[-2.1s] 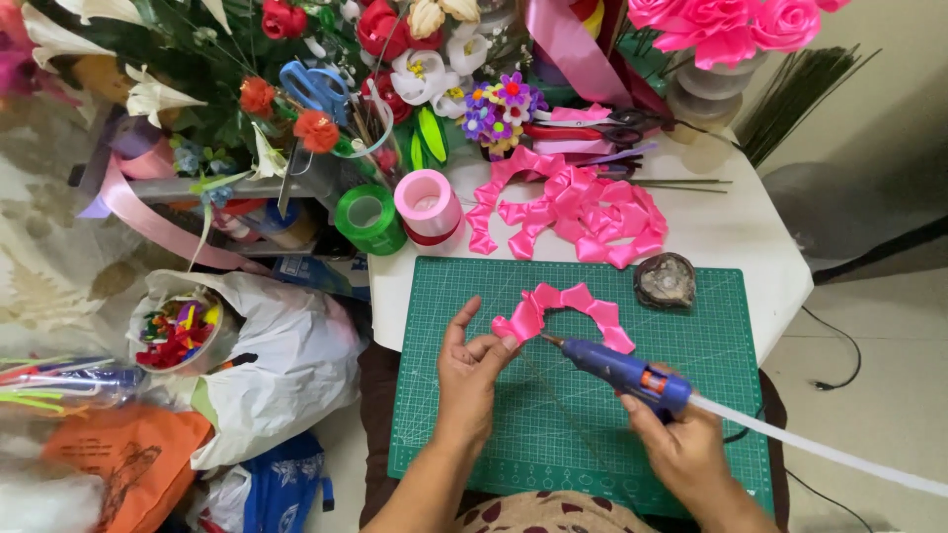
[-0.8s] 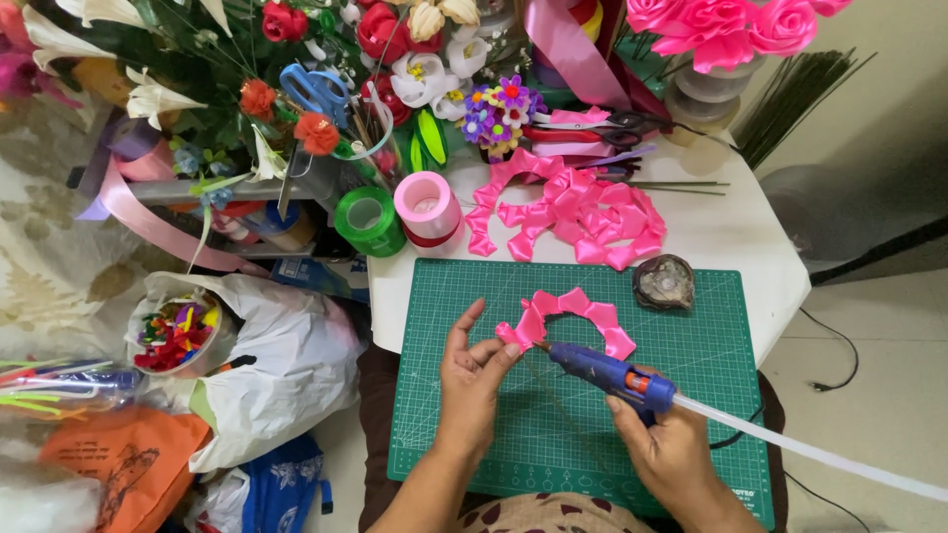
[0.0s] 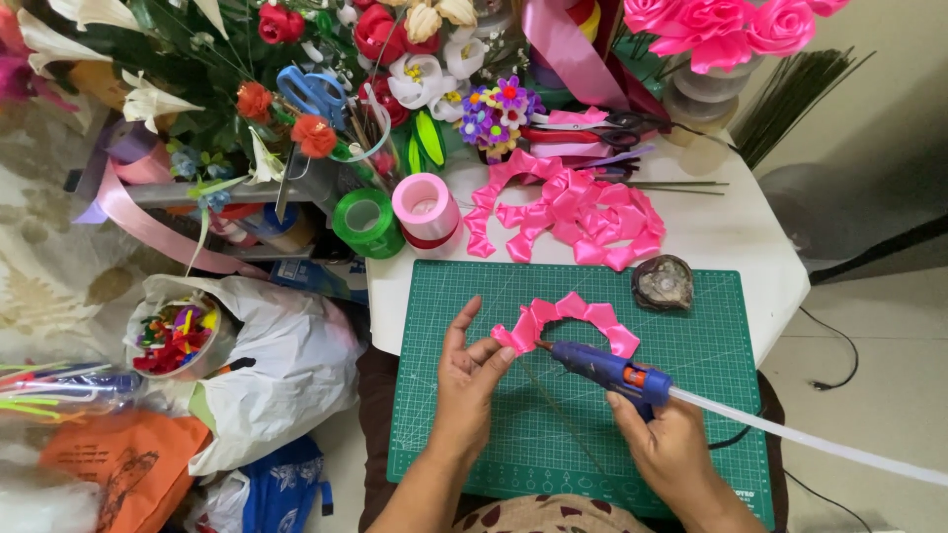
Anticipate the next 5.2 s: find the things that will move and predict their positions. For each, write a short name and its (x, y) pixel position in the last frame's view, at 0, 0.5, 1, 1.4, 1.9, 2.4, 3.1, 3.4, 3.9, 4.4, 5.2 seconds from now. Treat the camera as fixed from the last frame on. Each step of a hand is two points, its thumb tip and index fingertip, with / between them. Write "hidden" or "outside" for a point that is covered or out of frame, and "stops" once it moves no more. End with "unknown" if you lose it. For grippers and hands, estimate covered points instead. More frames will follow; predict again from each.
blue hot glue gun: (615, 375) (701, 321) (706, 303) stops
pink ribbon petal strip on a wire stem: (523, 329) (515, 326) (510, 322) (509, 321) (521, 328) (535, 365) stops
left hand: (512, 348)/(477, 299) (500, 343)/(468, 299) (497, 339)/(464, 301) (493, 338)/(462, 301) (511, 347)/(477, 310) (518, 322)/(539, 342) (534, 359)/(543, 316) (531, 363)/(541, 311) (530, 363)/(541, 312) (529, 367)/(540, 309) (523, 369)/(545, 315)
right hand: (616, 397)/(613, 385) (691, 341)/(711, 319) (694, 313)/(718, 295) (735, 354)/(774, 358) (553, 406)/(552, 392) (594, 426)/(589, 414) (593, 436)/(586, 420) (593, 436)/(586, 417) (594, 435)/(584, 414) stops

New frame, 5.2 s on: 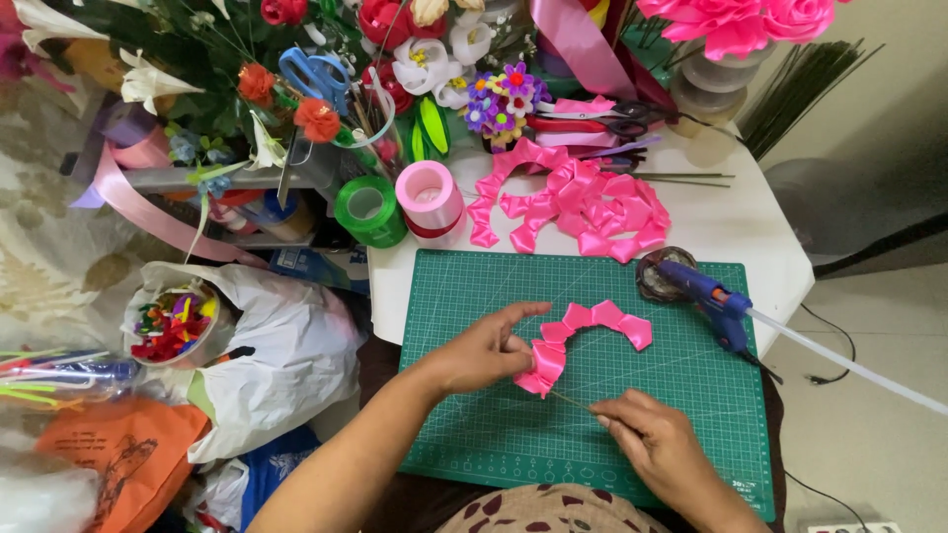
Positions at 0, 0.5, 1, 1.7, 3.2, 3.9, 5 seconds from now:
blue hot glue gun: (711, 293) (711, 293) (711, 293) (711, 293) (711, 293) (711, 293) (696, 335)
pink ribbon petal strip on a wire stem: (545, 363) (545, 365) (548, 365) (556, 366) (566, 359) (564, 359) (520, 330)
left hand: (531, 361)/(553, 308) (522, 326)/(553, 312) (541, 405)/(547, 314) (555, 394)/(549, 306) (567, 382)/(531, 323) (563, 381)/(525, 318) (508, 348)/(480, 303)
right hand: (604, 423)/(589, 407) (603, 425)/(586, 421) (601, 425)/(584, 427) (606, 428)/(586, 428) (611, 428)/(593, 424) (605, 429)/(587, 422) (687, 359)/(684, 357)

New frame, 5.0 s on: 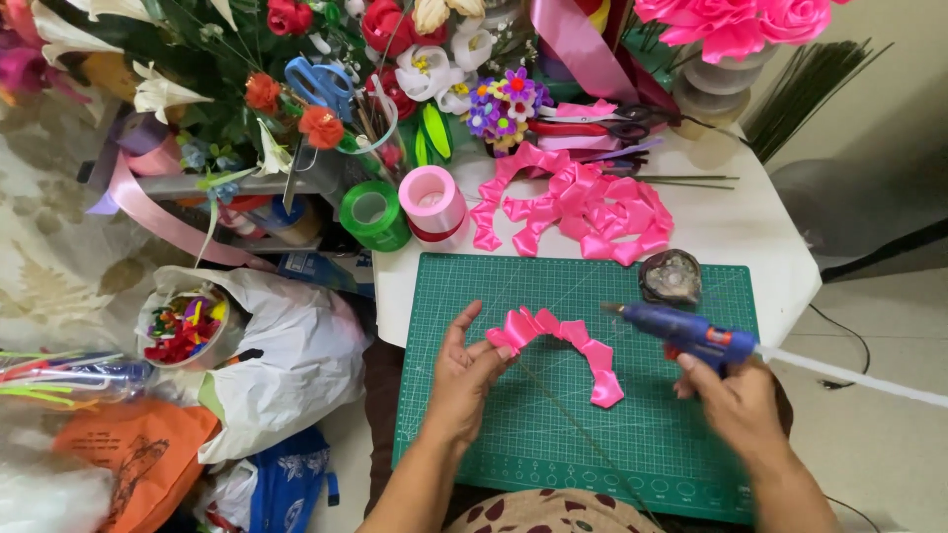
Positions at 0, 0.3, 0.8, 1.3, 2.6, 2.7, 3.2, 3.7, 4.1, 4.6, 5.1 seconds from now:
blue hot glue gun: (693, 335) (634, 389) (622, 399) (624, 397) (634, 378) (634, 378) (715, 300) (710, 295) stops
pink ribbon petal strip on a wire stem: (518, 330) (530, 336) (536, 340) (538, 339) (538, 341) (538, 340) (524, 334) (519, 330) (519, 330) (531, 328) (536, 364)
left hand: (506, 348)/(479, 303) (520, 358)/(492, 302) (526, 363)/(496, 303) (526, 363)/(497, 302) (527, 365)/(499, 301) (527, 365)/(497, 301) (511, 358)/(484, 302) (509, 353)/(479, 300) (509, 352)/(480, 302) (524, 350)/(491, 307) (512, 342)/(525, 315)
right hand: (687, 359)/(683, 358) (634, 422)/(641, 386) (621, 427)/(627, 400) (624, 424)/(625, 405) (636, 408)/(639, 392) (636, 407)/(635, 391) (705, 316)/(724, 317) (690, 320)/(715, 318) (702, 339)/(747, 308) (557, 418)/(567, 389) (596, 422)/(591, 413)

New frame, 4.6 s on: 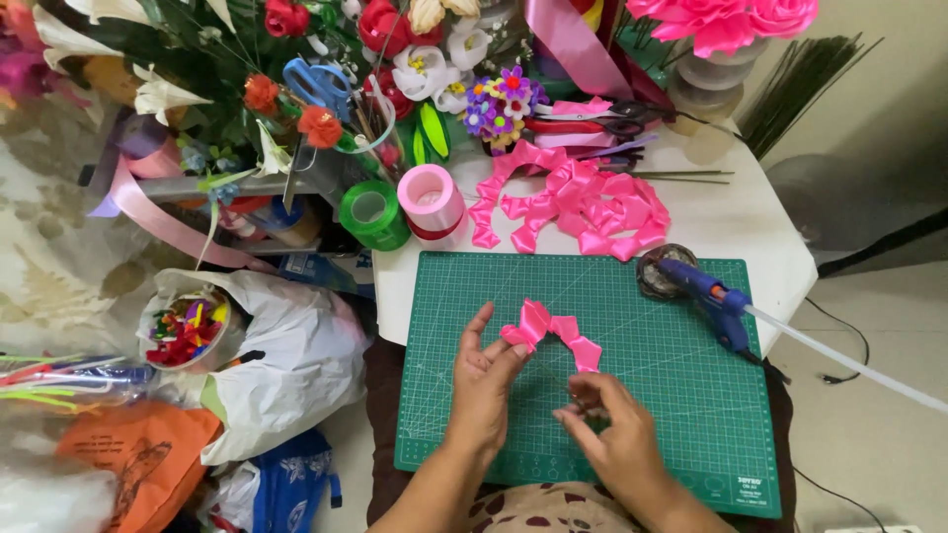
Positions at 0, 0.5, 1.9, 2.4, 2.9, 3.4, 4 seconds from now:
pink ribbon petal strip on a wire stem: (532, 324) (537, 360) (542, 374) stops
left hand: (525, 347)/(492, 305) (513, 338)/(526, 312) (540, 353)/(562, 309) (540, 360)/(568, 315) (538, 361)/(567, 315) (536, 343)/(560, 310) (535, 340)/(558, 305)
right hand: (559, 414)/(569, 385) (598, 416)/(592, 408) (605, 428)/(597, 416) (611, 425)/(600, 415) (613, 424)/(600, 413) (613, 421)/(599, 414) (615, 416)/(594, 412)

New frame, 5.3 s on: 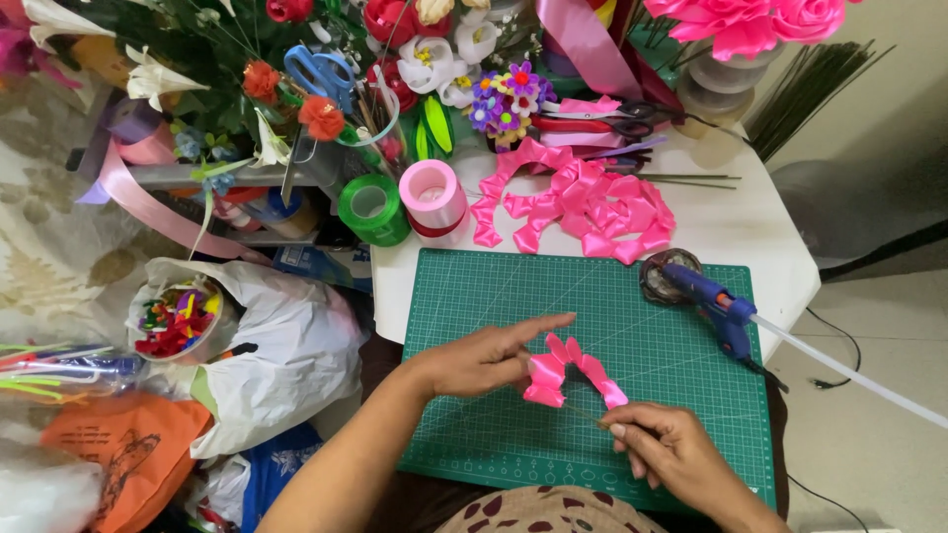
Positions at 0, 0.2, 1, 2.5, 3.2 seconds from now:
pink ribbon petal strip on a wire stem: (548, 376) (548, 377) (550, 375) (566, 357) (566, 357)
left hand: (532, 363)/(573, 318) (527, 364)/(575, 324) (549, 399)/(585, 325) (576, 381)/(504, 307) (583, 387)/(503, 309)
right hand: (615, 428)/(596, 427) (615, 429)/(597, 430) (618, 425)/(598, 424) (620, 415)/(600, 405) (617, 410)/(599, 401)

